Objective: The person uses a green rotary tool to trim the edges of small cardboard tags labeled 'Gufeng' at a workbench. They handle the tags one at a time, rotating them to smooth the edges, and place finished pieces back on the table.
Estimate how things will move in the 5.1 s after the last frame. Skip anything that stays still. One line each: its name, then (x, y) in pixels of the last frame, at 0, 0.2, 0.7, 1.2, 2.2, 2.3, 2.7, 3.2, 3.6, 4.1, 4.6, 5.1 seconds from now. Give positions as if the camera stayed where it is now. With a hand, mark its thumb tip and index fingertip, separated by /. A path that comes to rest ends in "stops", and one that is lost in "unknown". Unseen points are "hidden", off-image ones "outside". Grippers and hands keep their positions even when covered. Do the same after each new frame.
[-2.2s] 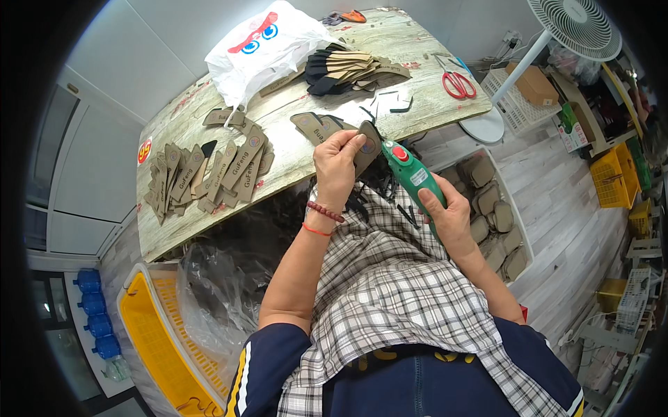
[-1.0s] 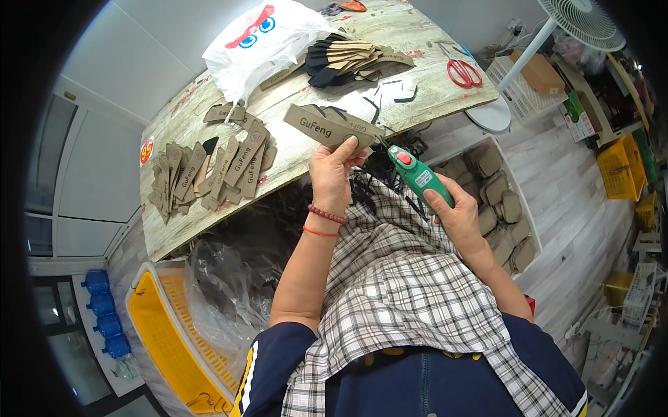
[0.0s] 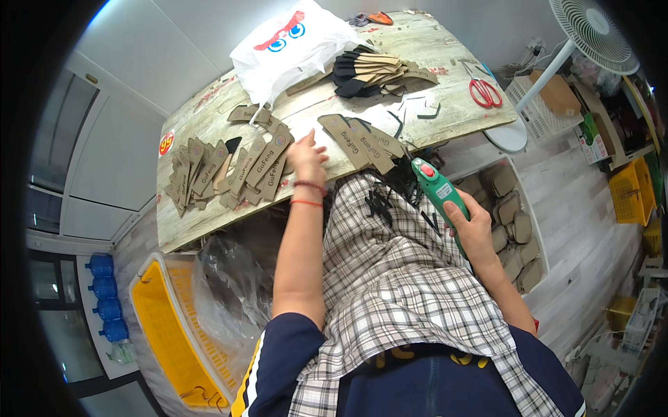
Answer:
green electric trimming tool: (439, 191) (441, 187) (428, 171) (439, 173) (440, 173) (441, 172) (442, 179) (433, 190) (433, 188) (421, 178) (438, 182) (429, 174)
brown GuFeng tag: (345, 141) (347, 143) (382, 136) (410, 157) (395, 158) (393, 158) (333, 128) (359, 134) (370, 138) (332, 138) (267, 159) (267, 159)
left hand: (311, 126)/(312, 135) (339, 120)/(323, 129) (353, 116)/(353, 118) (385, 134)/(385, 134) (391, 143)/(392, 142) (391, 144)/(390, 144) (339, 137)/(340, 136) (374, 150)/(376, 147) (387, 158)/(388, 156) (356, 154)/(355, 149) (357, 123)/(331, 123) (352, 116)/(355, 118)
right hand: (446, 203)/(447, 191) (447, 200)/(448, 189) (434, 183)/(436, 171) (444, 186)/(445, 174) (446, 186)/(445, 174) (447, 187)/(445, 173) (447, 191)/(447, 179) (438, 205)/(443, 189) (439, 205)/(443, 188) (428, 190)/(428, 178) (444, 192)/(444, 184) (435, 185)/(437, 177)

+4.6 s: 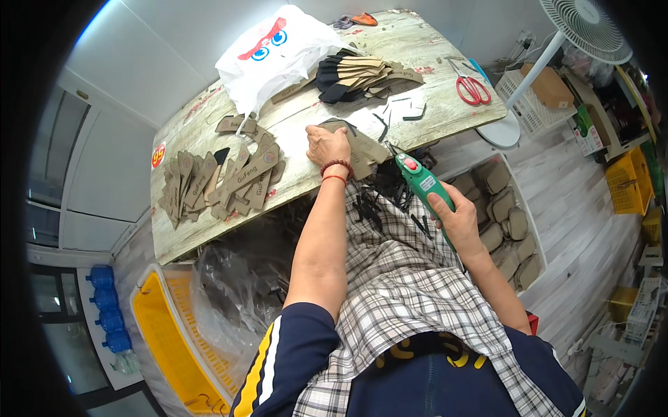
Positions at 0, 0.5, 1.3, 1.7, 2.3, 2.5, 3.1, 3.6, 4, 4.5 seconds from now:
green electric trimming tool: (425, 185) (416, 176) (426, 173) (426, 175) (428, 176) (427, 177) (423, 179) (428, 179) (417, 167) (427, 175)
brown GuFeng tag: (353, 152) (361, 147) (384, 165) (374, 156) (360, 161) (349, 156) (277, 150) (257, 159) stops
brown GuFeng tag: hidden hidden (343, 132) (343, 132) (343, 132) (343, 132) (343, 132) (357, 140) (366, 141) (389, 158)
left hand: (343, 128)/(317, 128) (336, 121)/(339, 123) (374, 139)/(378, 139) (371, 139)/(376, 139) (372, 148)/(370, 145) (368, 146)/(366, 144) (289, 139)/(285, 133) (339, 134)/(328, 126) (340, 115)/(341, 114) (368, 130)/(371, 131)
right hand: (431, 195)/(432, 185) (421, 188)/(424, 179) (432, 185)/(432, 174) (432, 189)/(431, 177) (435, 191)/(433, 177) (434, 192)/(433, 177) (429, 190)/(429, 178) (433, 191)/(434, 182) (423, 180)/(427, 167) (431, 187)/(433, 174)

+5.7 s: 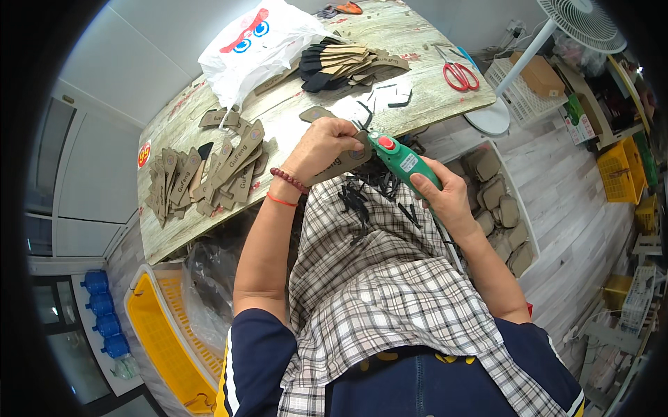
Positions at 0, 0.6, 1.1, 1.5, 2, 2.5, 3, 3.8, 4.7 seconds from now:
green electric trimming tool: (405, 164) (418, 167) (404, 161) (409, 167) (410, 168) (405, 169) (407, 168) (411, 172) (426, 164)
brown GuFeng tag: (342, 158) (236, 160) (236, 160) (236, 160) (236, 160) (236, 160) (236, 160) hidden hidden
brown GuFeng tag: (317, 116) (317, 116) (339, 140) (365, 145) (359, 161) (346, 155) (344, 157) (232, 163) (232, 163)
small stack of brown GuFeng tags: (219, 119) (219, 119) (219, 119) (219, 119) (219, 119) (219, 119) (219, 119) (218, 119) (326, 123)
left hand: (358, 145)/(352, 145) (325, 121)/(307, 112) (321, 118)/(323, 113) (348, 124)/(346, 121) (355, 138)/(355, 135) (350, 135)/(354, 134) (354, 143)/(353, 141) (229, 114)/(196, 133) (318, 107)/(307, 100)
right hand: (413, 176)/(411, 162) (422, 176)/(423, 166) (409, 175)/(415, 159) (414, 183)/(417, 168) (416, 182)/(418, 168) (411, 184)/(413, 170) (415, 182)/(414, 167) (416, 181)/(417, 169) (432, 175)/(431, 165)

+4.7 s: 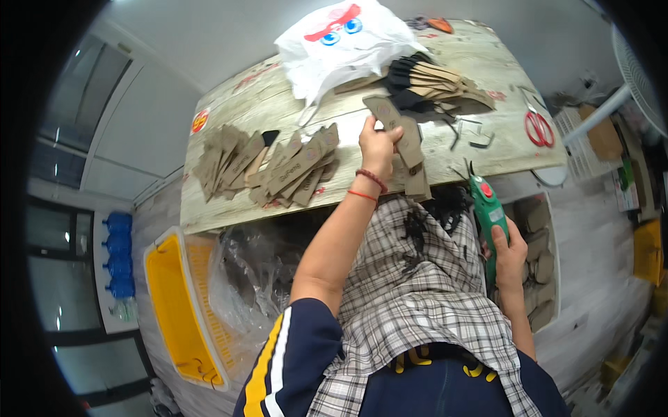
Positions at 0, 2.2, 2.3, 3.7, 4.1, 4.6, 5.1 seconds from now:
green electric trimming tool: (491, 213) (483, 224) (483, 224) (489, 224) (480, 232) (479, 233) (471, 222)
small stack of brown GuFeng tags: (405, 146) (438, 174) stops
brown GuFeng tag: hidden (447, 197) (447, 198) (399, 136) (413, 163) (426, 165) (424, 171)
left hand: (399, 127)/(389, 115) (437, 170)/(438, 165) (438, 171)/(439, 167) (381, 156)/(384, 157) (429, 178)/(429, 178) (435, 183)/(435, 182) (435, 196)/(437, 193)
right hand: (494, 226)/(494, 214) (487, 242)/(488, 222) (487, 242)/(488, 222) (493, 239)/(493, 223) (484, 249)/(486, 233) (483, 250)/(487, 232) (475, 239)/(478, 222)

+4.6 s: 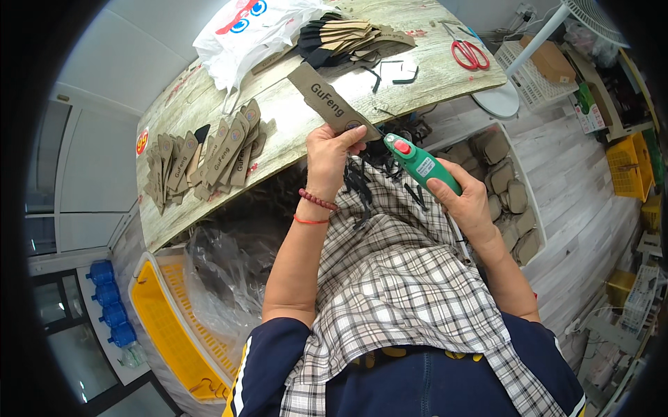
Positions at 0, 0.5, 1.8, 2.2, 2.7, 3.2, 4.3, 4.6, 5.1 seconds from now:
green electric trimming tool: (422, 166) (409, 156) (410, 144) (418, 142) (422, 147) (421, 143) (426, 168) stops
brown GuFeng tag: (333, 104) (333, 112) (227, 146) stops
brown GuFeng tag: hidden hidden (359, 115) (378, 128) (365, 122) (364, 131) (332, 112) (337, 108) (348, 109)
left hand: (361, 127)/(362, 126) (365, 140)/(367, 137) (338, 94)/(342, 94) (364, 108)/(366, 108) (360, 109)/(363, 107) (363, 122)/(366, 121) (357, 125)/(352, 120) (362, 126)/(358, 122) (369, 137)/(368, 130)
right hand: (430, 182)/(432, 165) (417, 172)/(419, 155) (416, 156)/(418, 145) (423, 155)/(424, 143) (429, 160)/(429, 147) (429, 157)/(427, 145) (433, 182)/(434, 168) stops

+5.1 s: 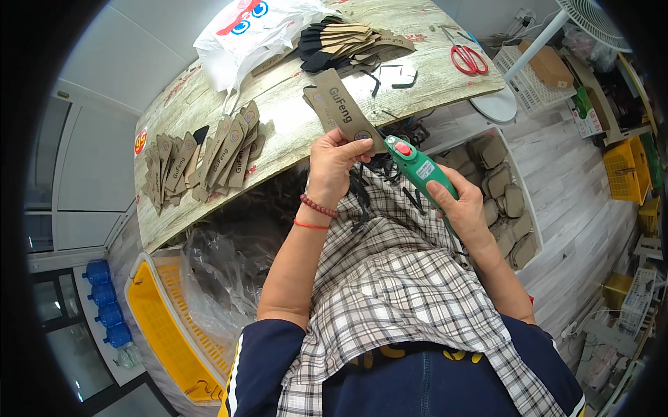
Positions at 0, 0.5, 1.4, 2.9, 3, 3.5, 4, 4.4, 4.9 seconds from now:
green electric trimming tool: (421, 169) (414, 164) (398, 157) (417, 146) (418, 144) (421, 147) (420, 145) (420, 146) (421, 162)
brown GuFeng tag: (348, 113) (260, 109) (329, 112) (228, 146) stops
brown GuFeng tag: hidden hidden hidden (377, 122) (379, 125) (364, 124) (364, 133) (354, 134) (326, 134)
left hand: (368, 141)/(367, 134) (291, 123)/(287, 115) (348, 137)/(351, 130) (358, 103)/(359, 102) (361, 107)/(362, 106) (357, 111)/(360, 108) (363, 121)/(365, 118) (356, 117)/(355, 114) (340, 129)/(343, 129)
right hand: (429, 183)/(428, 169) (421, 179)/(421, 165) (406, 173)/(408, 157) (423, 159)/(423, 150) (424, 158)/(424, 148) (427, 161)/(426, 150) (428, 159)/(426, 147) (431, 158)/(429, 146) (428, 175)/(429, 163)

